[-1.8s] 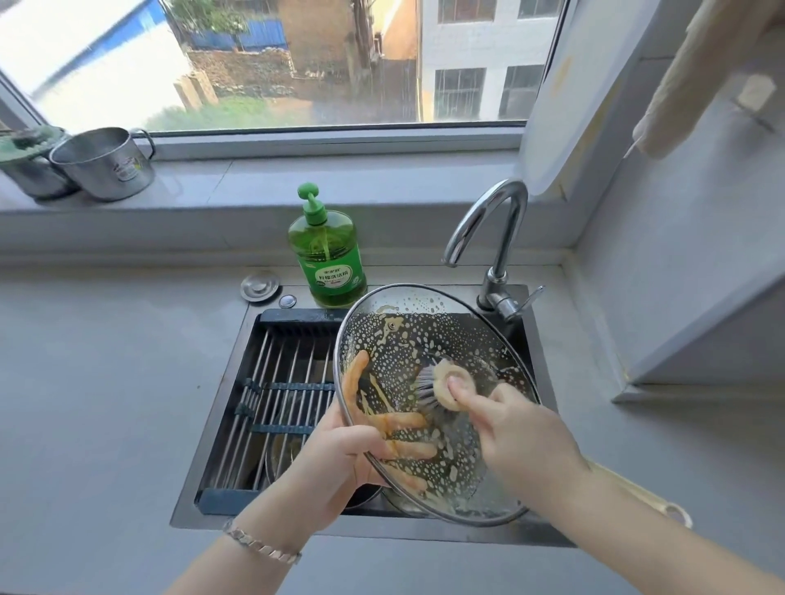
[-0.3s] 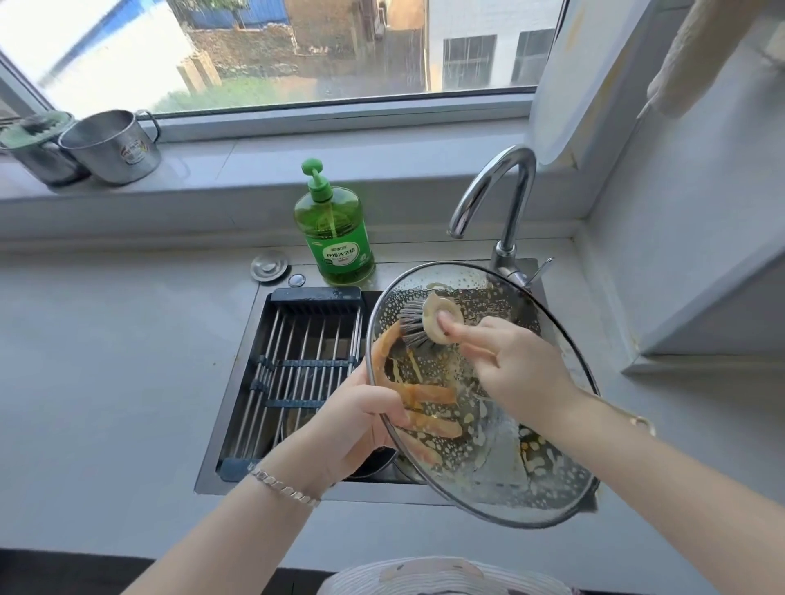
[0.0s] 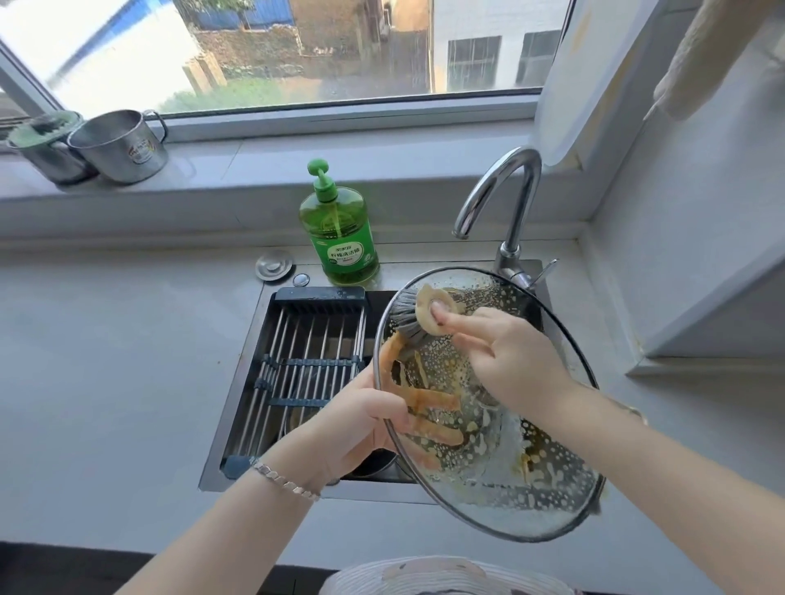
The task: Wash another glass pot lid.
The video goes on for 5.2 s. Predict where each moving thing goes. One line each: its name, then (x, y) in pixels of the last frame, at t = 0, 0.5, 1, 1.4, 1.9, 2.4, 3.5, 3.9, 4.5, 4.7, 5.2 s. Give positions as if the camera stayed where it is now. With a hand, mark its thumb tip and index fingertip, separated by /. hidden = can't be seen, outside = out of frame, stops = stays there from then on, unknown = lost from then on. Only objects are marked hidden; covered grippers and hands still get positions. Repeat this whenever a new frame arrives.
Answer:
glass pot lid with metal rim: (488, 404) (479, 394) (455, 383) (452, 375) (423, 353) (409, 351) (422, 373) (417, 371) (430, 374) (436, 377) (439, 383)
dish brush with cream handle: (432, 312) (413, 317) (422, 339) (417, 348) (426, 378) (470, 374) (479, 415) (508, 373) (510, 356) (468, 371) (481, 378)
left hand: (412, 431)/(439, 333) (409, 428)/(437, 348) (397, 427)/(406, 327) (396, 420)/(398, 318) (374, 407)/(365, 307) (354, 400)/(354, 309) (361, 408)/(362, 322) (362, 417)/(358, 320) (366, 413)/(371, 319) (372, 414)/(376, 322) (375, 421)/(382, 326)
right hand: (455, 331)/(427, 298) (436, 339)/(409, 302) (447, 354)/(417, 322) (444, 366)/(408, 337) (452, 392)/(413, 367) (490, 380)/(454, 367) (499, 421)/(465, 412) (524, 377)/(491, 365) (527, 366)/(498, 344) (494, 382)/(458, 357) (506, 391)/(470, 364)

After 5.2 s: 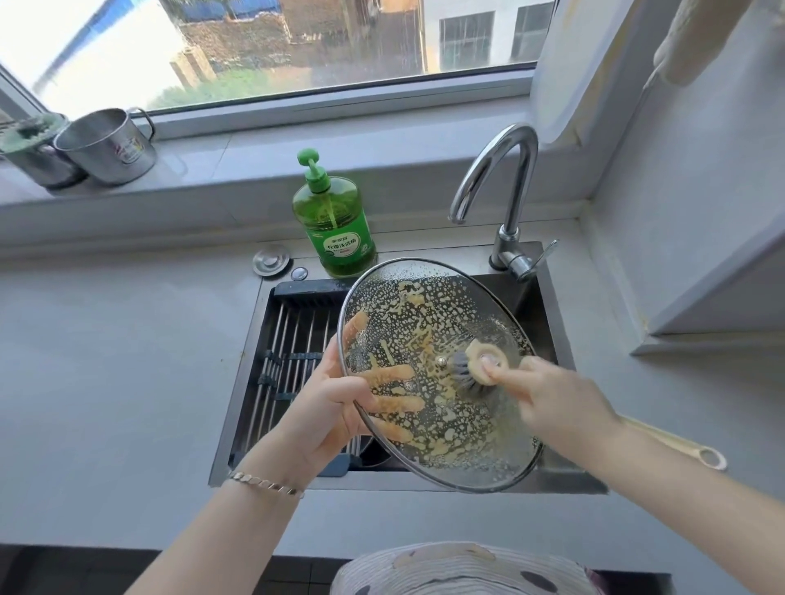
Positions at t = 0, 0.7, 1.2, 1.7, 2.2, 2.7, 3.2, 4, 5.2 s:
glass pot lid with metal rim: (440, 372) (454, 372) (458, 381) (479, 391) (467, 385) (436, 359) (417, 346) (525, 354) (450, 399)
dish brush with cream handle: (483, 364) (500, 324) (471, 328) (488, 286) (490, 289) (516, 326) (551, 346) (593, 296) (531, 268)
left hand: (377, 412)/(380, 316) (387, 409)/(390, 313) (394, 415)/(402, 321) (394, 418)/(401, 326) (389, 412)/(396, 321) (379, 387)/(373, 306) (364, 382)/(349, 310) (381, 386)/(389, 370) (406, 351)/(417, 343)
right hand: (508, 376)/(472, 351) (527, 336)/(491, 309) (493, 346)/(463, 317) (514, 306)/(482, 275) (515, 303)/(483, 278) (537, 338)/(507, 318) (510, 343)/(516, 369) (567, 333)/(563, 336) (543, 289)/(534, 293)

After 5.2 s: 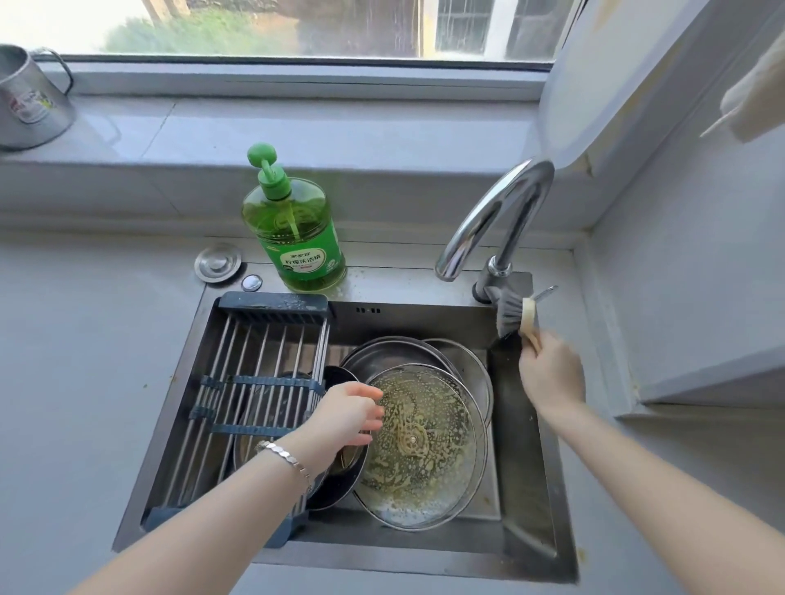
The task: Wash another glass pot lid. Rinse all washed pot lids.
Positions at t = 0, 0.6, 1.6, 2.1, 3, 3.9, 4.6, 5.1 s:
glass pot lid with metal rim: (417, 444) (417, 444) (417, 444) (417, 444) (417, 444) (417, 444) (415, 445) (440, 448)
dish brush with cream handle: (522, 317) (528, 295) (411, 320) (413, 343) (405, 335) (589, 381) stops
left hand: (368, 411)/(382, 398) (378, 402)/(392, 387) (416, 301)/(421, 310) (398, 302)/(402, 335) (391, 312)/(409, 332) (398, 418)/(415, 424) (359, 426)/(377, 428) (347, 447)/(364, 448)
right hand: (534, 344)/(522, 346) (569, 306)/(554, 312) (412, 324)/(401, 303) (420, 358)/(401, 359) (409, 341)/(387, 336) (592, 405)/(584, 399) (481, 442)/(486, 448) (486, 433)/(487, 407)

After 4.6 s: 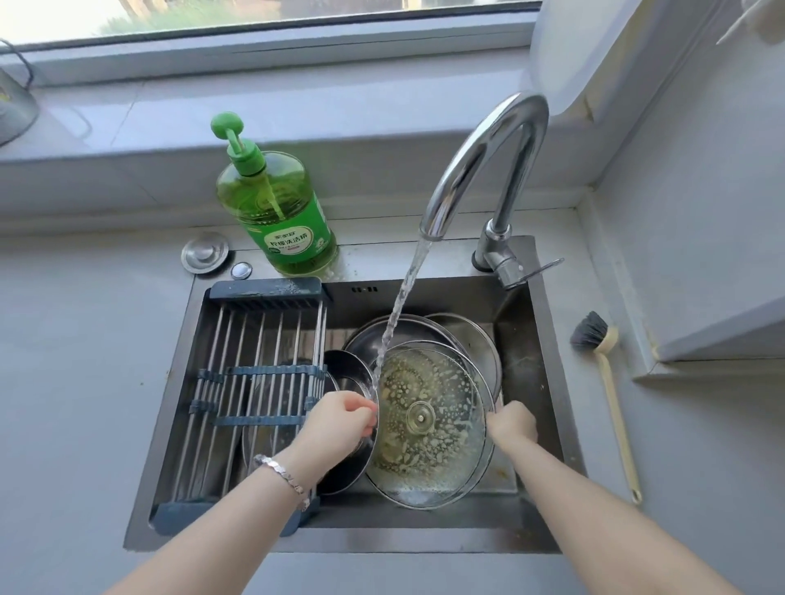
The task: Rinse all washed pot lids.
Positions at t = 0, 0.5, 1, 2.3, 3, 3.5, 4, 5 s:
glass pot lid with metal rim: (423, 423) (446, 425) (431, 377) (403, 393) (411, 365) (385, 384) (439, 407) (398, 359)
left hand: (360, 408)/(379, 409) (349, 429)/(366, 430) (346, 382)/(367, 375) (314, 449)/(341, 345) (334, 436)/(352, 330) (305, 443)/(325, 349) (363, 446)/(342, 409) (326, 299)/(371, 314)
right hand: (491, 416)/(497, 422) (494, 405)/(494, 379) (548, 378)/(543, 347) (306, 349)/(323, 283) (288, 353)/(312, 280) (479, 376)/(508, 334) (505, 416)/(495, 395) (354, 311)/(370, 259)

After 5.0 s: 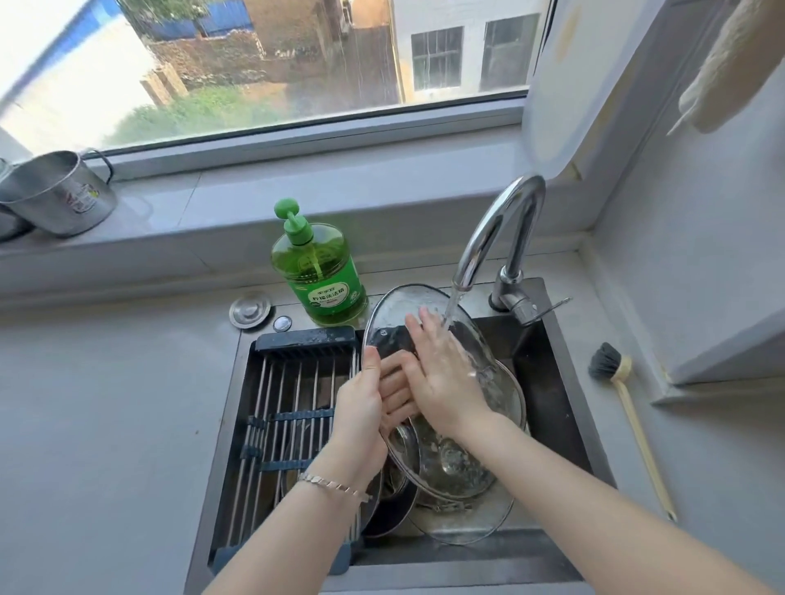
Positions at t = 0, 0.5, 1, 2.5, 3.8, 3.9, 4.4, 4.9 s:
glass pot lid with metal rim: (439, 393) (433, 402) (427, 378) (437, 424) (426, 430) (410, 433) (399, 377) (446, 436)
left hand: (377, 344)/(414, 355) (372, 344)/(410, 365) (337, 340)/(383, 347) (327, 404)/(343, 413) (344, 403)/(351, 386) (338, 401)/(345, 372) (388, 338)/(368, 316) (415, 415)/(404, 419)
right hand: (401, 352)/(408, 308) (374, 358)/(376, 306) (508, 351)/(490, 378) (493, 441)/(478, 452) (498, 397)/(493, 404) (466, 405)/(471, 412) (423, 413)/(415, 405) (484, 389)/(483, 388)

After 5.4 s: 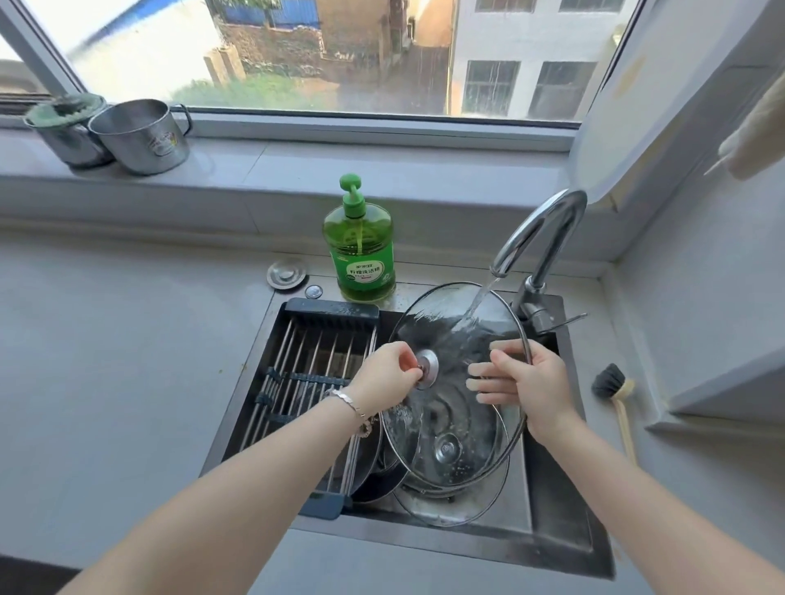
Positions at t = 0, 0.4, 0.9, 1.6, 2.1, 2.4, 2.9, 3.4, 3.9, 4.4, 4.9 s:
glass pot lid with metal rim: (454, 386) (419, 395) (321, 375) (332, 398) (336, 397) stops
steel pot lid with glass center and black knob: (380, 464) (380, 464) (380, 464) (380, 464) (389, 445) (435, 442) (479, 433) (491, 417) (481, 381) (498, 377) (462, 344)
left hand: (418, 368)/(417, 372) (331, 380)/(337, 380) (267, 419)/(270, 413) (319, 440)/(324, 412) (336, 431)/(335, 401) (341, 428)/(340, 397) (350, 428)/(351, 397) (418, 396)/(420, 410) (415, 361)/(422, 345) (423, 356)/(433, 340) (391, 325)/(403, 311)
right hand: (491, 353)/(491, 350) (452, 352)/(451, 348) (367, 354)/(366, 352) (418, 429)/(438, 426) (418, 428)/(422, 420) (452, 419)/(459, 402) (487, 398)/(484, 388) (588, 443)/(572, 430) (440, 359)/(477, 322) (419, 336)/(443, 299) (473, 454)/(449, 434)

